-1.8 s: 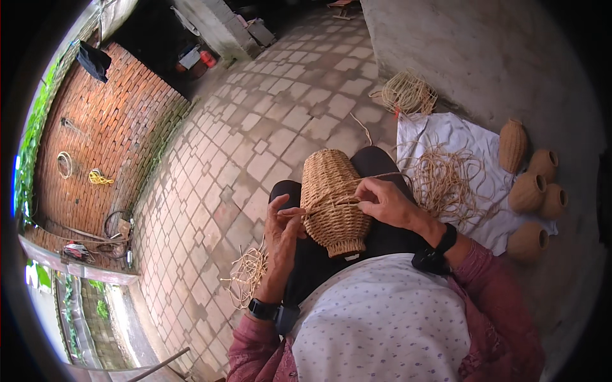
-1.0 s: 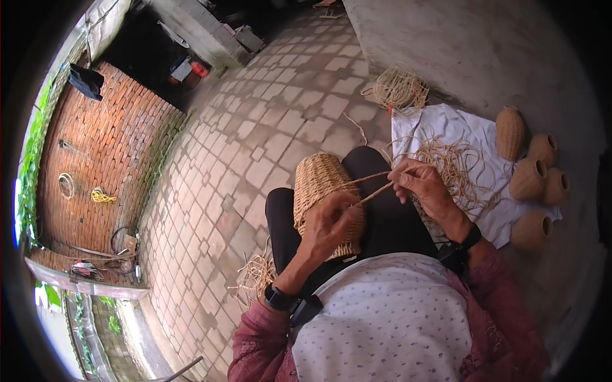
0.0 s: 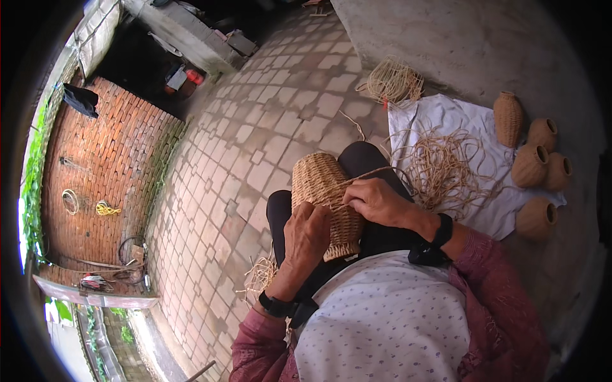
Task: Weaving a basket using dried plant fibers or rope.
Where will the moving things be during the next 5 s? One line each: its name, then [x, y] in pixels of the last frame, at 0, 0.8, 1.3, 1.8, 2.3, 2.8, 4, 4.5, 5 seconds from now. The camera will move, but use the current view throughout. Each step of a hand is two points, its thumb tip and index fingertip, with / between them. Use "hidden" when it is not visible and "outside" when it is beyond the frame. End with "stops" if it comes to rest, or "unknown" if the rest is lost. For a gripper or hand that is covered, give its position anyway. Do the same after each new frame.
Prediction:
woven vase-shaped basket: [325, 204] [323, 204] [324, 204] [323, 204] [325, 203] [324, 206] [319, 207] [315, 209] [314, 211]
twisted fiber weaving strand: [361, 177] [359, 177] [361, 176] [362, 175] [363, 175] [376, 191] [366, 202] [347, 178] [320, 195]
left hand: [327, 216]/[327, 213] [331, 216]/[331, 212] [333, 210]/[334, 208] [340, 212]/[346, 201] [331, 216]/[327, 194] [337, 218]/[319, 194] [291, 228]/[294, 223] [308, 208]/[303, 200] [304, 199]/[305, 198]
right hand: [349, 204]/[351, 200] [341, 204]/[343, 202] [353, 202]/[347, 199] [351, 206]/[349, 201] [351, 203]/[352, 197] [407, 181]/[408, 177] [386, 199]/[396, 201] [372, 196]/[374, 190] [330, 190]/[329, 191]

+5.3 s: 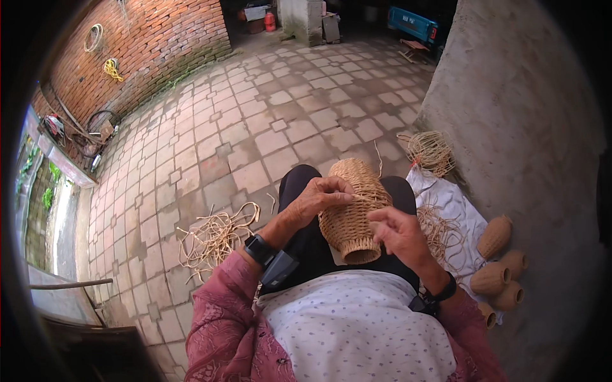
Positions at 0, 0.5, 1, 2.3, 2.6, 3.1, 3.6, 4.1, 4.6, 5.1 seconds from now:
woven vase-shaped basket: [355, 209] [355, 206] [351, 205] [363, 211] [362, 214] [365, 212] [368, 213] [366, 213] [363, 208] [364, 208]
twisted fiber weaving strand: [368, 202] [406, 185] [404, 197] [393, 186] [391, 185] [394, 195] [365, 196] [353, 193] [349, 199] [355, 200]
left hand: [350, 197]/[350, 198] [345, 213]/[334, 202] [344, 233]/[342, 214] [360, 196]/[357, 189] [357, 196]/[353, 188] [346, 196]/[344, 191] [350, 199]/[349, 195] [355, 205]/[355, 184] [323, 199]/[322, 180] [344, 219]/[349, 211]
right hand: [376, 223]/[373, 221] [384, 184]/[382, 194] [388, 197]/[383, 207] [359, 201]/[359, 197] [356, 200]/[359, 198] [365, 209]/[363, 204] [372, 200]/[372, 197] [364, 200]/[364, 197] [368, 202]/[371, 198] [360, 204]/[361, 196]

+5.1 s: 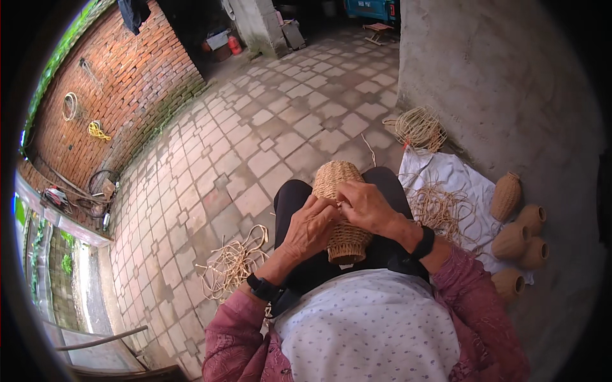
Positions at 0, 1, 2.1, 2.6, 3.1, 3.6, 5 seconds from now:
twisted fiber weaving strand: [338, 203] [287, 220] [390, 150] [345, 204] [344, 206] [351, 209] [353, 205]
left hand: [332, 224]/[335, 215] [222, 214]/[221, 213] [389, 188]/[383, 152] [335, 204]/[332, 199] [335, 210]/[333, 207] [343, 210]/[341, 208] [348, 207]/[351, 202]
right hand: [344, 205]/[343, 198] [364, 192]/[365, 189] [399, 154]/[404, 150] [355, 206]/[359, 201] [355, 210]/[355, 205] [367, 213]/[365, 210] [361, 212]/[362, 210]

